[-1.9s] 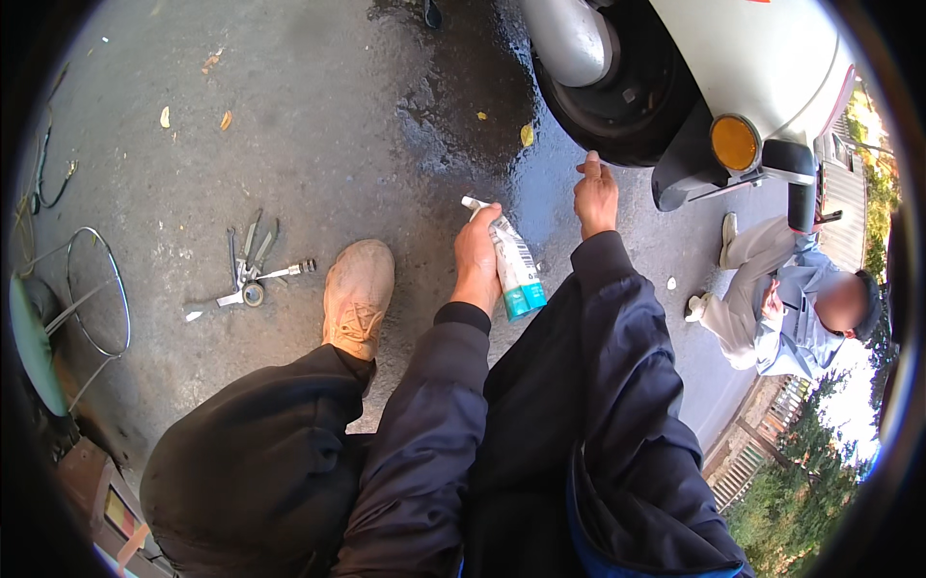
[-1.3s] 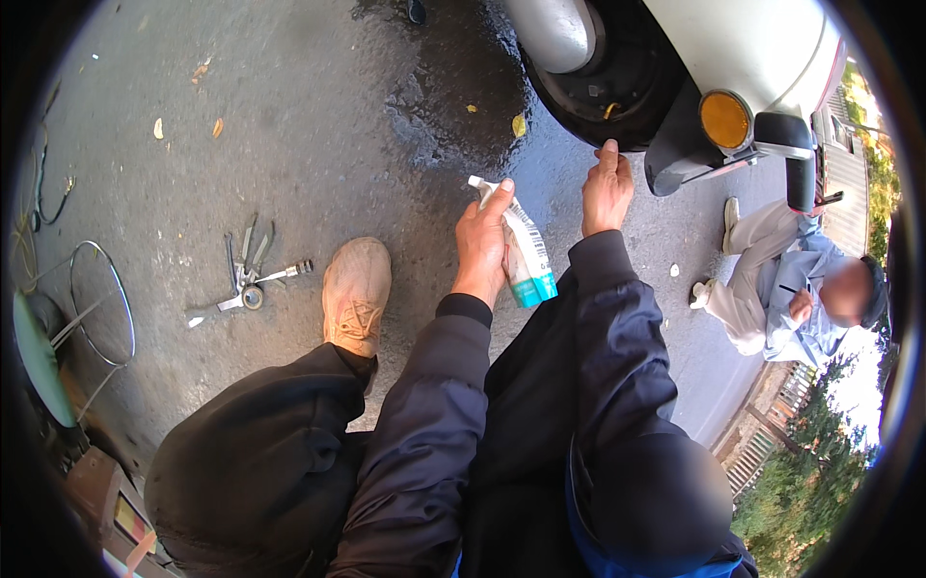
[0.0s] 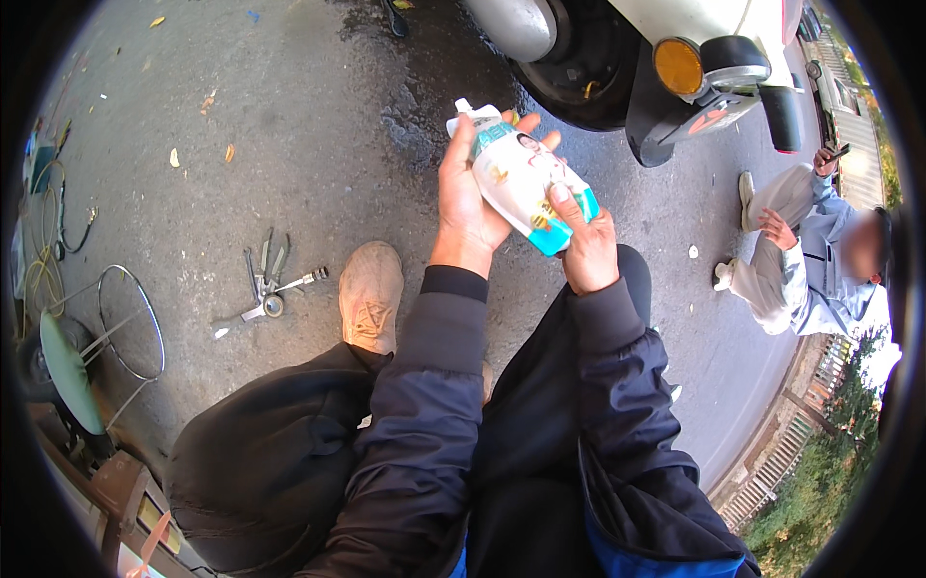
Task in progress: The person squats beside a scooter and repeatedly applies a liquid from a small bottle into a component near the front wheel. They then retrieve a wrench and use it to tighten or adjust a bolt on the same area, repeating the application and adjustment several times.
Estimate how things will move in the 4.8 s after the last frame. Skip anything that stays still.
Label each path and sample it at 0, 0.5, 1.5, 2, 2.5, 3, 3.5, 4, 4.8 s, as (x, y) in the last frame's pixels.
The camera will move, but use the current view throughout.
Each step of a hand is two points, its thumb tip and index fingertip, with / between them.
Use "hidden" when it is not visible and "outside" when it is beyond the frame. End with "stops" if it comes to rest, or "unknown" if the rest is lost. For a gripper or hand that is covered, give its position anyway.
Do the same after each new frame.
white and teal spouted pouch: (527, 181) (531, 171) (525, 156) (413, 115) (518, 136) (516, 134) (488, 133) (449, 184) (475, 159)
small metal valve tool: hidden hidden hidden (461, 260) (438, 269) stops
left hand: (451, 116)/(507, 123) (491, 111)/(518, 120) (443, 116)/(536, 109) (364, 92)/(402, 72) (428, 135)/(519, 113) (446, 122)/(541, 106) (427, 141)/(494, 114) (418, 150)/(475, 118) (430, 157)/(503, 115)
right hand: (552, 191)/(537, 209) (563, 189)/(540, 190) (557, 187)/(537, 201) (472, 265)/(466, 262) (501, 165)/(519, 134) (505, 122)/(567, 95) (454, 147)/(517, 92) (434, 178)/(500, 119) (453, 211)/(519, 120)

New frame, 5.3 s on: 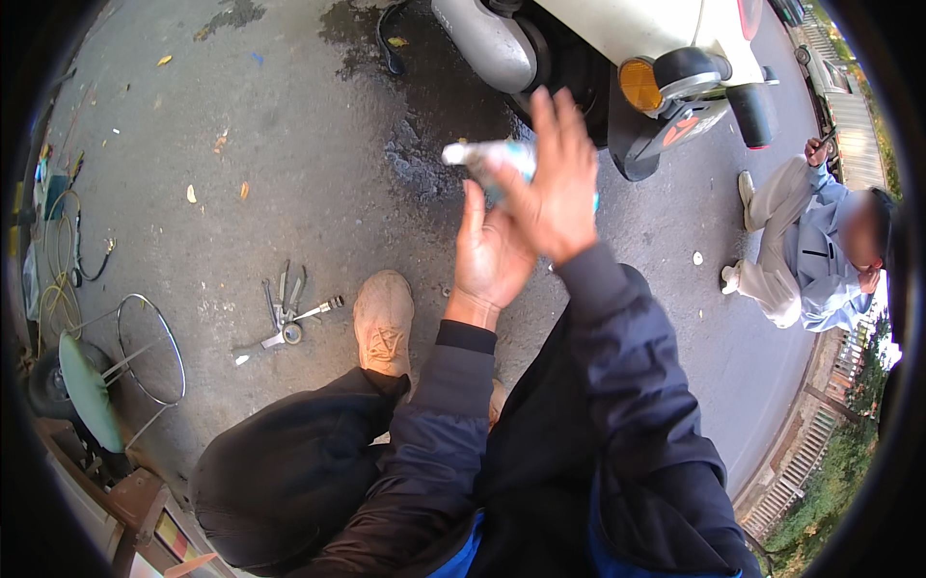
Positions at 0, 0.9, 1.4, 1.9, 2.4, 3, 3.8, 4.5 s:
white and teal spouted pouch: (506, 166) (463, 214) (489, 205) (496, 199) (462, 217) (504, 178) (499, 172) (497, 214)
left hand: (461, 176)/(534, 164) (425, 183)/(489, 144) (448, 186)/(510, 150) (464, 186)/(509, 163) (428, 192)/(484, 148) (465, 182)/(535, 164) (467, 173)/(512, 162) (472, 163)/(476, 166)
right hand: (485, 177)/(543, 106) (442, 269)/(467, 180) (453, 232)/(499, 153) (460, 219)/(500, 138) (438, 254)/(472, 169) (486, 175)/(544, 113) (534, 163)/(532, 127) (525, 238)/(532, 216)

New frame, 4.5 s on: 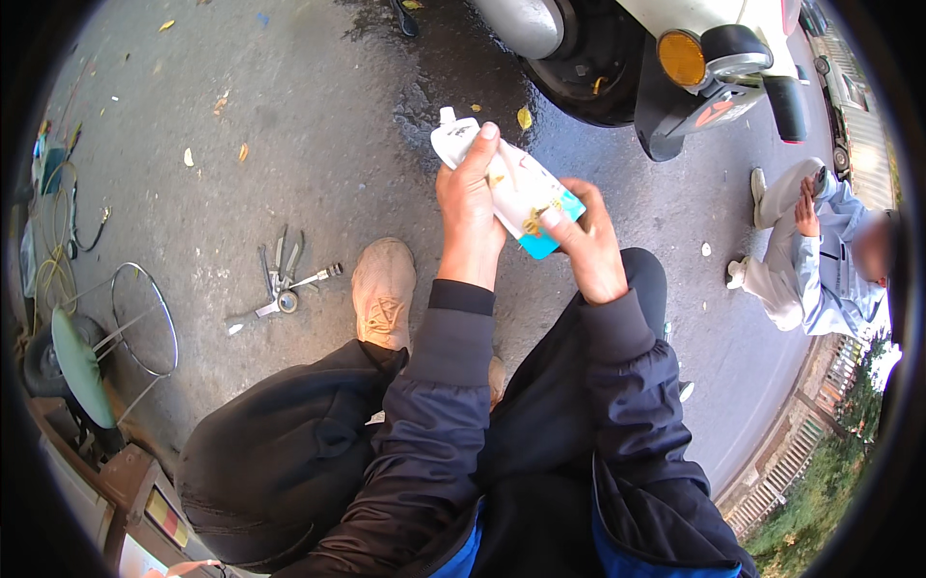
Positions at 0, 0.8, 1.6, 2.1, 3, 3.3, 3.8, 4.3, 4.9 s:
white and teal spouted pouch: (511, 184) (539, 187) (496, 189) (499, 184) (501, 183) (513, 187) (514, 188) (519, 186) (510, 189)
left hand: (488, 127)/(490, 132) (478, 120)/(514, 125) (439, 127)/(460, 142) (456, 128)/(472, 136) (450, 123)/(471, 127) (470, 125)/(502, 130) (457, 121)/(497, 129) (468, 123)/(507, 120) (488, 122)/(500, 133)
right hand: (540, 210)/(547, 188) (571, 188)/(550, 194) (531, 198)/(526, 203) (516, 215)/(526, 201) (535, 199)/(534, 181) (548, 186)/(531, 188) (543, 191)/(519, 211) (552, 181)/(522, 203) (531, 199)/(521, 210)

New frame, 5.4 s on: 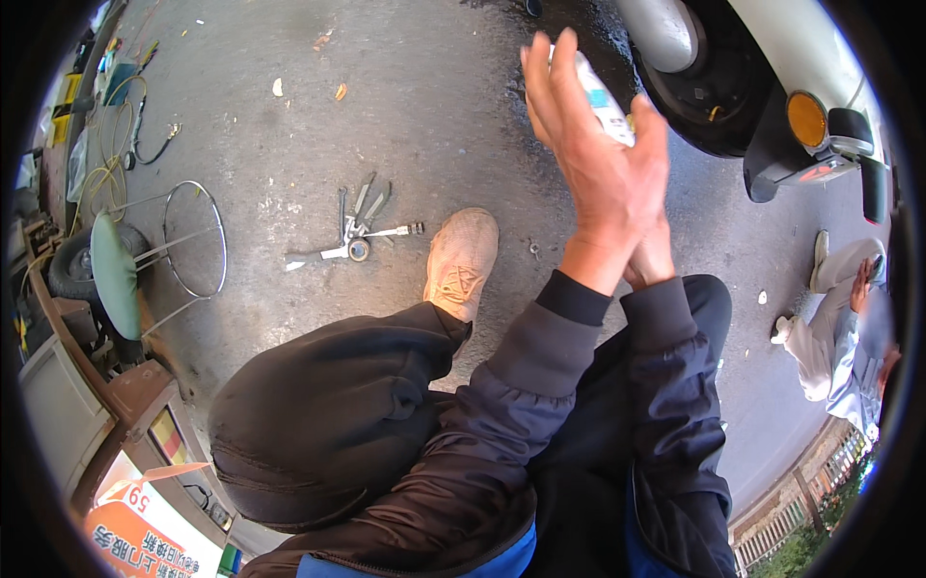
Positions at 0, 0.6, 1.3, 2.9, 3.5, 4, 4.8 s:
white and teal spouted pouch: (600, 104) (493, 136) stops
small metal valve tool: (532, 249) hidden hidden (722, 130) stops
left hand: (638, 102)/(561, 38) (640, 114)/(640, 99) (592, 34)/(597, 24) (707, 110)/(699, 118) (702, 116)/(692, 120) (709, 119)/(696, 126) (706, 113)/(698, 127)
right hand: (622, 174)/(602, 165) (558, 234)/(564, 220) (536, 245)/(538, 244) (699, 134)/(689, 128) stops

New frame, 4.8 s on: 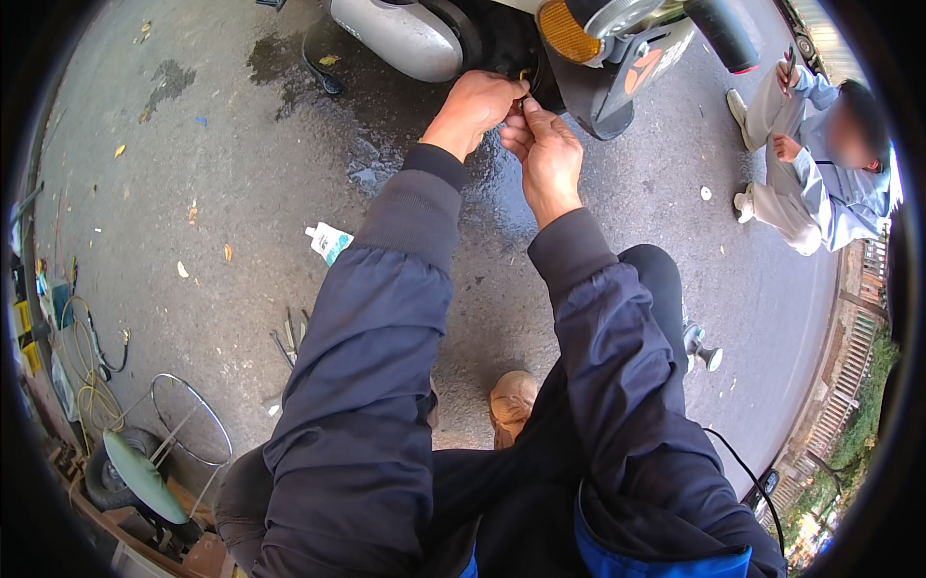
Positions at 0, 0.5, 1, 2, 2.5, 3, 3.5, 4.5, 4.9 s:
small metal valve tool: (519, 104) (520, 105) (523, 105) (520, 111) (520, 108) (524, 108) (522, 109) (461, 263) (456, 306)
left hand: (523, 82)/(524, 99) (527, 86)/(530, 96) (526, 86)/(524, 96) (528, 88)/(525, 98) (529, 89)/(525, 100) (528, 89)/(525, 99) (527, 88)/(524, 97) (469, 244)/(460, 247) (428, 217)/(412, 226)
right hand: (535, 104)/(518, 107) (538, 109)/(519, 108) (524, 111)/(505, 118) (516, 121)/(508, 125) (519, 119)/(514, 125) (519, 119)/(515, 125) (517, 120)/(516, 127) (496, 278)/(509, 275) (520, 268)/(520, 263)

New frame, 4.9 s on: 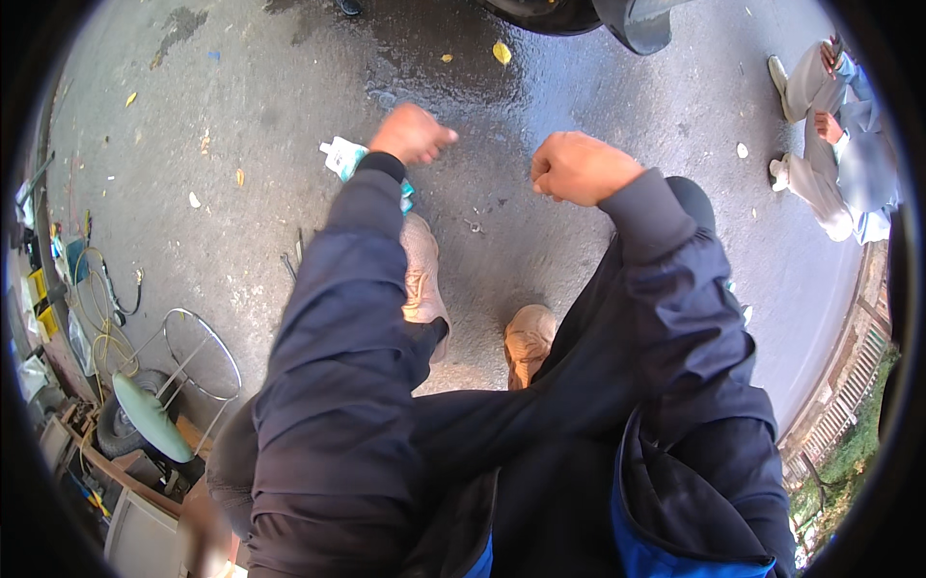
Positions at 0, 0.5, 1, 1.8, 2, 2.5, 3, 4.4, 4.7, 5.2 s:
white and teal spouted pouch: (354, 163) (373, 177) (555, 90) (567, 72) (551, 96) (571, 156) (539, 178) (527, 158) (528, 129) (519, 83)
small white screw cap: hidden hidden hidden hidden hidden hidden hidden (569, 125) (585, 113) (512, 202)
left hand: (450, 136)/(434, 145) (375, 167)/(364, 173) (485, 80)/(492, 68) (504, 28)/(531, 31) (531, 44)/(543, 50) (606, 132)/(600, 135) (564, 144)/(571, 150) (555, 148)/(549, 143) (546, 123)/(546, 114) (534, 84)/(525, 75)
right hand: (546, 189)/(546, 184) (539, 211)/(538, 193) (517, 139)/(524, 109) (535, 136)/(549, 100) (546, 131)/(563, 121) (597, 96)/(597, 130) (569, 122)/(581, 142) (570, 138)/(566, 130) (578, 129)/(575, 123) (542, 139)/(537, 109)

